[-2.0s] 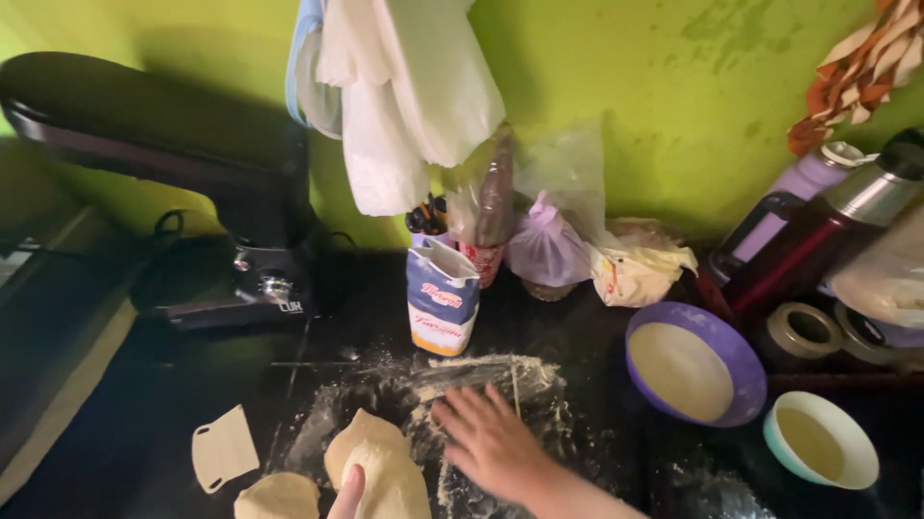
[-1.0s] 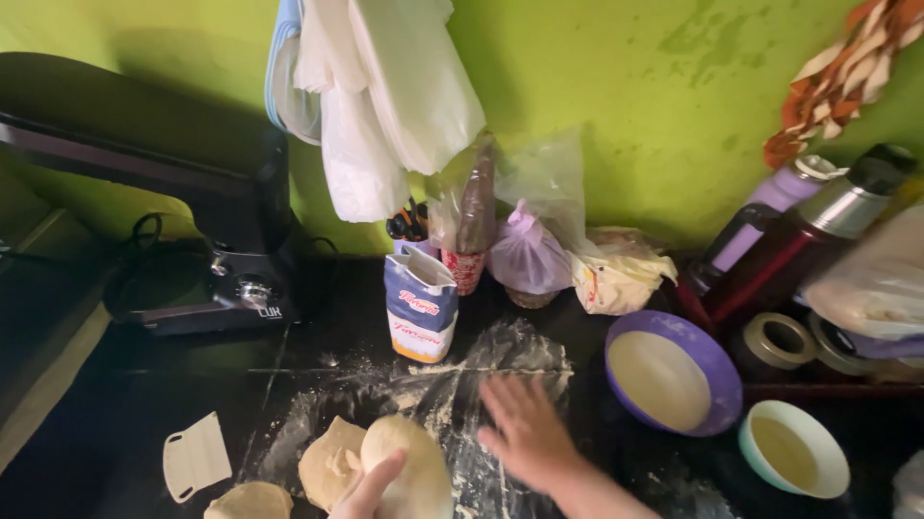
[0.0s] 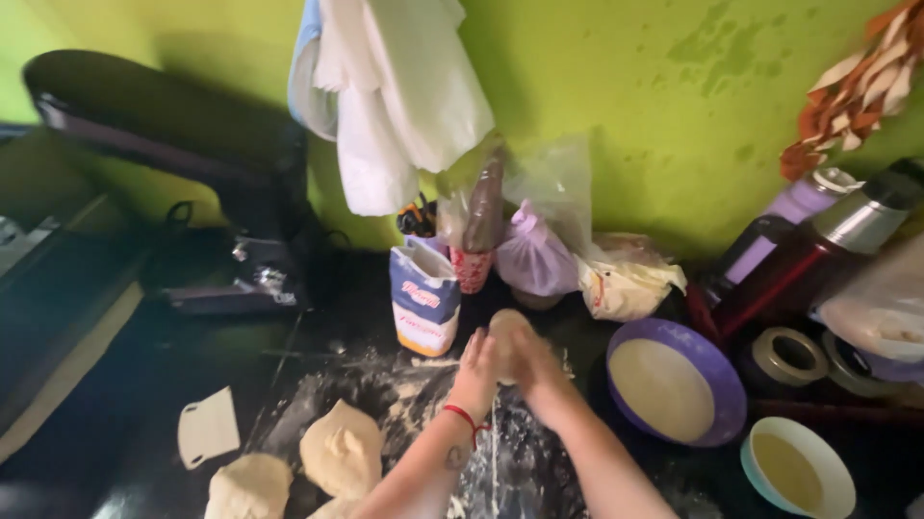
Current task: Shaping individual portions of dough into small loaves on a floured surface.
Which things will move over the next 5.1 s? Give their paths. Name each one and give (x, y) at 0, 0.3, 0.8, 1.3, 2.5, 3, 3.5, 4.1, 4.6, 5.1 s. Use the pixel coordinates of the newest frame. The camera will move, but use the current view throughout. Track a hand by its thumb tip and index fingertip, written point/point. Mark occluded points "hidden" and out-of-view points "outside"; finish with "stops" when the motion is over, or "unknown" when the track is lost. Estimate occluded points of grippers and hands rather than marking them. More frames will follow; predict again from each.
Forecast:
pale dough portion: (342, 448) (342, 448) (347, 457) (471, 477) outside (493, 514) (487, 460) (476, 457) stops
left hand: (495, 356)/(494, 332) (395, 453)/(405, 381) (389, 453)/(330, 399) (481, 482)/(467, 414) outside/(512, 481) (516, 495)/(502, 473) (492, 451)/(491, 416) outside (470, 458)/(468, 447) (489, 442)/(475, 403)
right hand: (509, 360)/(509, 328) (523, 410)/(523, 380) (536, 481)/(523, 466) outside/(529, 509) outside outside stops

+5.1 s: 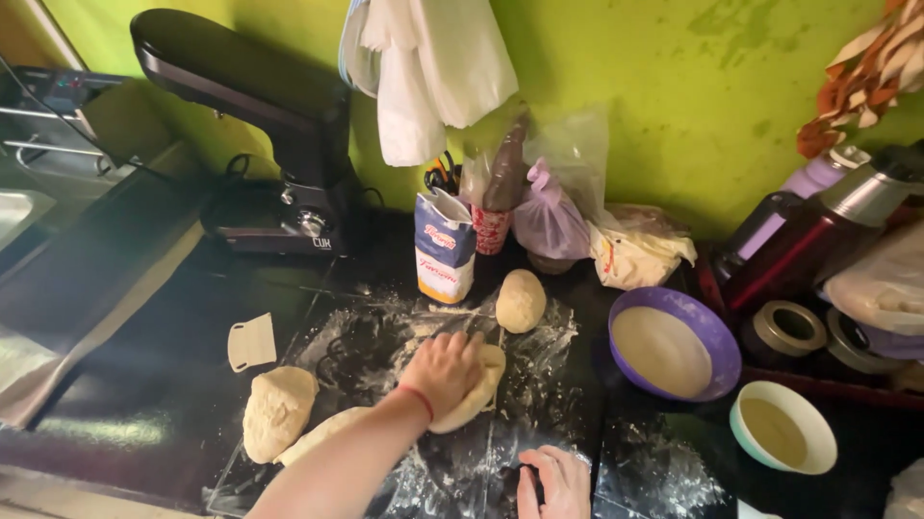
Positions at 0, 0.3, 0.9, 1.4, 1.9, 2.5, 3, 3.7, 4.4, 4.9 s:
pale dough portion: (474, 386) (469, 408) (504, 420) (488, 409) (499, 375) (495, 437) (478, 416) (494, 396) (494, 411) (494, 422)
left hand: (488, 374)/(480, 343) (501, 404)/(484, 375) (515, 407)/(498, 382) (513, 377)/(491, 366) (505, 365)/(498, 342) (503, 409)/(513, 406) (483, 376)/(479, 353) (485, 372)/(486, 356) (482, 443)/(476, 446) (497, 396)/(489, 387)
right hand: (526, 469)/(522, 458) (525, 469)/(521, 457) (527, 468)/(523, 456) (529, 466)/(524, 456) (529, 468)/(525, 457) (526, 397)/(522, 397) (491, 372)/(497, 369) (503, 344)/(516, 357) (481, 436)/(479, 439) (503, 367)/(512, 375)

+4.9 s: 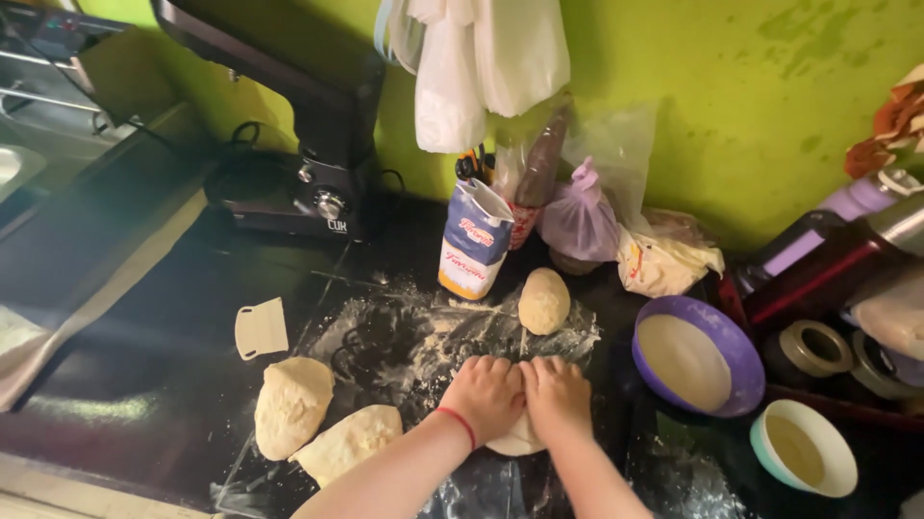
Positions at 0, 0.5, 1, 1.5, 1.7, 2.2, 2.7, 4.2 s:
pale dough portion: (517, 428) (516, 474) (530, 425) (528, 467) (538, 436) (537, 455) (530, 441) (510, 428)
left hand: (524, 403)/(513, 392) (518, 439)/(523, 412) (536, 433)/(515, 392) (542, 417)/(537, 420) (527, 467)/(544, 402) (565, 426)/(552, 409) (558, 426)/(538, 433) (513, 392)/(514, 378)
right hand: (527, 371)/(534, 378) (528, 425)/(536, 417) (552, 439)/(562, 410) (520, 479)/(509, 445) (503, 472)/(501, 427) (598, 407)/(588, 399) (568, 467)/(569, 452) (567, 470)/(566, 458)

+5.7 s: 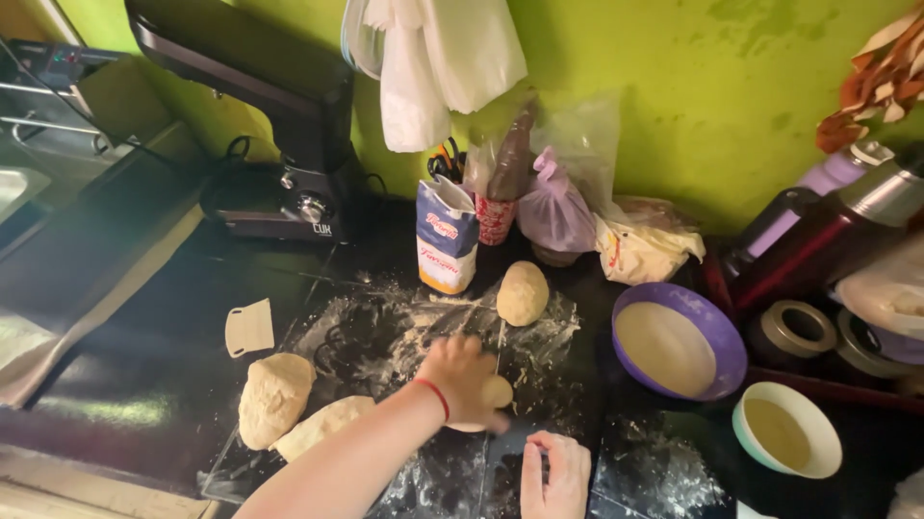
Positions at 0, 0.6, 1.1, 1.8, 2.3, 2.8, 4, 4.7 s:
pale dough portion: (485, 396) (473, 410) (463, 421) (482, 386) (463, 445) (447, 424) (444, 414) (432, 385)
left hand: (506, 418)/(488, 365) (494, 437)/(477, 425) (485, 380)/(460, 392) (515, 375)/(468, 368) (474, 423)/(473, 397) (464, 401)/(456, 363) (486, 421)/(493, 389) (520, 398)/(488, 396)

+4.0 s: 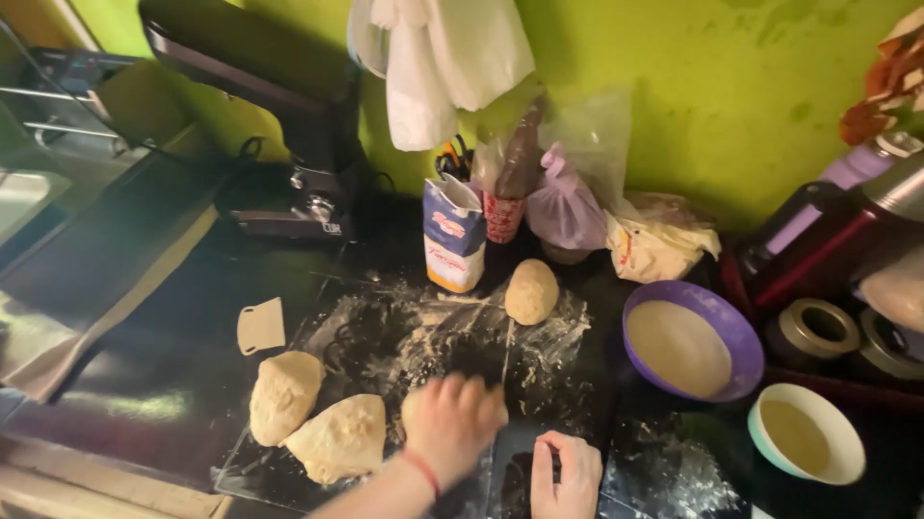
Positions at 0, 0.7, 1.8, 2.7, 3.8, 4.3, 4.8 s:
pale dough portion: (450, 414) (439, 384) (433, 437) hidden (482, 435) (335, 382) (309, 352)
left hand: (493, 421)/(501, 388) (528, 398)/(496, 395) (392, 430)/(413, 412) (402, 355)/(423, 346) (499, 415)/(487, 411) (302, 329)/(327, 362) (272, 299)/(297, 315)
right hand: (544, 446)/(540, 440) (549, 446)/(542, 445) (437, 410)/(423, 396) (410, 441)/(427, 407) (502, 435)/(503, 415) (418, 332)/(425, 303) (419, 454)/(416, 394)

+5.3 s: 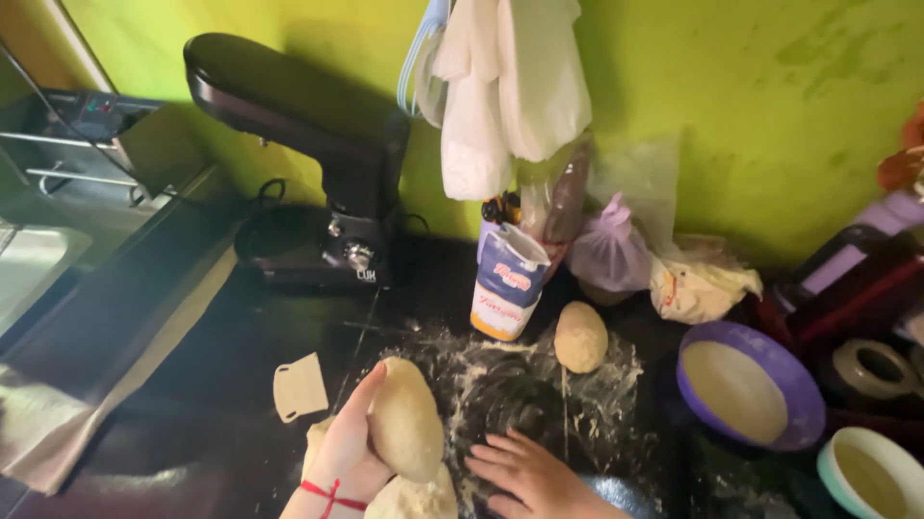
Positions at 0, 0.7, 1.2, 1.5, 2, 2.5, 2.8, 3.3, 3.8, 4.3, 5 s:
pale dough portion: (406, 418) (356, 446) (380, 443) (390, 442) (516, 338) (519, 315) (508, 331) stops
wedge-shaped dough portion: (411, 499) (411, 499) (411, 499) (411, 499) (411, 499) (411, 499) (411, 499) (419, 510) (496, 478) (524, 466) (545, 508)
blue and white flour bag: (508, 283) (411, 294) (370, 330) stops
left hand: (384, 362)/(418, 383) (330, 401)/(353, 425) unknown
right hand: (487, 489)/(470, 451) (399, 342)/(428, 303) (470, 393)/(500, 344) (414, 351)/(432, 309) (554, 428)/(551, 393) (566, 417)/(605, 393) (495, 514)/(488, 456) (504, 447)/(490, 411) (595, 508)/(592, 482) (588, 513)/(589, 489) (589, 514)/(591, 491)

